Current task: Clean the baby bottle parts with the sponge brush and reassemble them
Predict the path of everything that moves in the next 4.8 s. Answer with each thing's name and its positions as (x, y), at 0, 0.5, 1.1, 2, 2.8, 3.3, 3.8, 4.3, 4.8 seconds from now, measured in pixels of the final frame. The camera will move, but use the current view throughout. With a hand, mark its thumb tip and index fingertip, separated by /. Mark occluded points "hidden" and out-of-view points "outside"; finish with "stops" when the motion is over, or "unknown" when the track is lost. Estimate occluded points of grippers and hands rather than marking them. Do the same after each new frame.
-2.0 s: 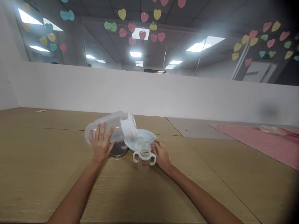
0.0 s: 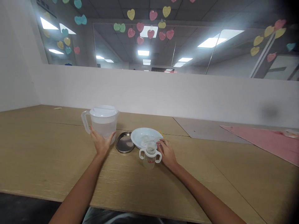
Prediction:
yellow sponge brush: hidden (165, 138) (167, 135) (167, 134) (151, 129) (153, 128) (147, 136) (152, 130) (151, 131)
clear weighted straw with disc top: hidden hidden hidden hidden (142, 130) (143, 125) (144, 122) (126, 131) (127, 139)
left hand: (115, 131)/(92, 124) (116, 131)/(93, 124) (150, 132)/(151, 134) (153, 133)/(153, 137) (145, 129)/(145, 129) (143, 127)/(141, 127) (144, 123)/(141, 123) (127, 132)/(126, 132) (128, 137)/(129, 138)
right hand: (159, 144)/(156, 144) (174, 142)/(171, 136) (171, 145)/(169, 147) (172, 144)/(170, 146) (162, 144)/(159, 137) (163, 143)/(160, 137) (162, 146)/(158, 140) (164, 143)/(160, 139) (163, 144)/(160, 141)

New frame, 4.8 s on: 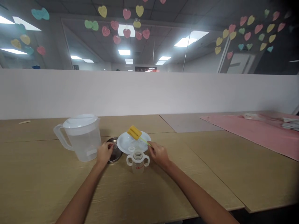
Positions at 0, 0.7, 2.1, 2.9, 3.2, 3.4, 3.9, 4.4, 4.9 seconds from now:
yellow sponge brush: (136, 134) (139, 132) (133, 145) (136, 137) (136, 136) (136, 137) (136, 137) (139, 133) (137, 136)
clear dome bottle cap: hidden hidden (125, 145) (110, 141) (112, 144) (113, 145) (113, 143) (115, 142) hidden
left hand: (113, 144)/(115, 144) (136, 141)/(133, 139) (129, 148)/(125, 140) (113, 141)/(107, 134) (114, 145)/(111, 138) (115, 146)/(112, 139) (113, 145)/(112, 135) (139, 146)/(139, 146) (128, 140)/(130, 138)

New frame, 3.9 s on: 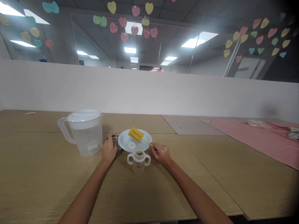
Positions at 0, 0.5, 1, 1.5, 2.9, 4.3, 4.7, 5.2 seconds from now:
yellow sponge brush: (137, 135) (140, 132) (139, 135) (137, 135) (138, 134) (136, 136) (135, 142) (136, 134)
white screw collar ring: (132, 146) (132, 146) (132, 146) (132, 146) (131, 146) (122, 137) (126, 139) (122, 135)
left hand: (115, 142)/(113, 132) (140, 144)/(139, 144) (130, 138)/(131, 136) (123, 137)/(123, 135) (128, 143)/(130, 143) (121, 136)/(121, 137) (125, 137)/(125, 135) (125, 136)/(119, 129)

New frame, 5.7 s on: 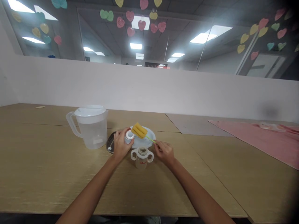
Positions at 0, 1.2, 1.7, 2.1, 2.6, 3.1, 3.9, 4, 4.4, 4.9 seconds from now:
yellow sponge brush: (141, 131) (142, 130) (142, 130) (143, 130) (143, 130) (137, 132) (132, 138) (133, 138) (134, 135) (138, 137)
baby bottle with two handles: (142, 158) (142, 158) (142, 158) (144, 157) (144, 155) (125, 135) (118, 132) (118, 132) (130, 134) (122, 130)
white screw collar ring: (129, 136) hidden hidden (119, 145) stops
left hand: (132, 138)/(130, 129) (123, 144)/(121, 137) (120, 137)/(119, 128) (148, 156)/(148, 147) (150, 161)/(146, 138) (134, 137)/(127, 128) (123, 135)/(126, 126) (123, 136)/(128, 127) (133, 139)/(140, 133) (128, 135)/(135, 128)
right hand: (155, 144)/(153, 142) (156, 143)/(154, 141) (156, 143)/(155, 141) (157, 143)/(155, 141) (158, 142)/(156, 140) (156, 145)/(151, 141) (157, 146)/(147, 143) (157, 147)/(147, 143) (153, 148)/(144, 143) (160, 145)/(151, 141)

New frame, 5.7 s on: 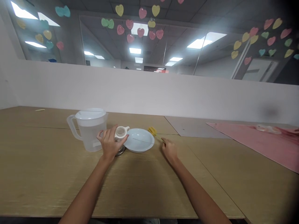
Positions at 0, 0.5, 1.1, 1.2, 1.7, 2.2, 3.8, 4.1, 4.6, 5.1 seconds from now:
yellow sponge brush: (153, 132) (154, 138) stops
baby bottle with two handles: (117, 133) (142, 157) (143, 157) (143, 156) (140, 158) stops
clear weighted straw with disc top: (113, 143) (113, 143) (113, 143) (113, 143) hidden hidden (131, 141) (131, 142) stops
thin wire straw brush: (141, 140) (141, 140) (141, 140) (141, 140) (141, 140) (142, 140) (142, 144) (142, 145) (147, 141) (141, 151)
left hand: (126, 134)/(119, 126) (148, 157)/(143, 143) (148, 158)/(145, 144) (146, 157)/(142, 142) (114, 138)/(118, 138) (121, 140)/(116, 145) (132, 139)/(133, 139) (133, 141)/(134, 141) (134, 143)/(135, 144) (134, 143)/(136, 144)
right hand: (165, 143)/(162, 139) (161, 146)/(158, 143) (159, 147)/(157, 146) (158, 147)/(157, 146) (157, 141)/(154, 139) (150, 144)/(149, 148) (149, 142)/(148, 143) (152, 142)/(148, 145) (156, 156)/(151, 157) (153, 166)/(147, 167)

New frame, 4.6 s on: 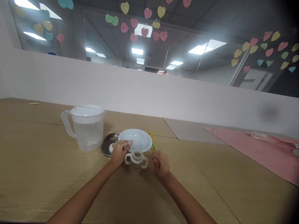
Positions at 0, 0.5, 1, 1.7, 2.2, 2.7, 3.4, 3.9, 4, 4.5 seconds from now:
clear weighted straw with disc top: (129, 144) (130, 144) (131, 145) (131, 145) (131, 145) (131, 145) (134, 144) (138, 145) (138, 145) (141, 146)
thin wire straw brush: (146, 142) (140, 154) (142, 154) (144, 153) (145, 150) stops
left hand: (131, 143)/(133, 145) (131, 144)/(133, 145) (131, 144)/(134, 144) (131, 144)/(134, 144) (131, 144)/(134, 144) (131, 144)/(134, 144) (132, 143)/(137, 143) (137, 144)/(141, 145) stops
right hand: (154, 159)/(148, 160) (151, 170)/(145, 170) (153, 166)/(148, 168) (157, 160)/(151, 165) (159, 155)/(154, 161) (161, 153)/(155, 158) (155, 154)/(150, 160) (151, 153)/(146, 157) (151, 152)/(145, 154) (147, 151)/(142, 153)

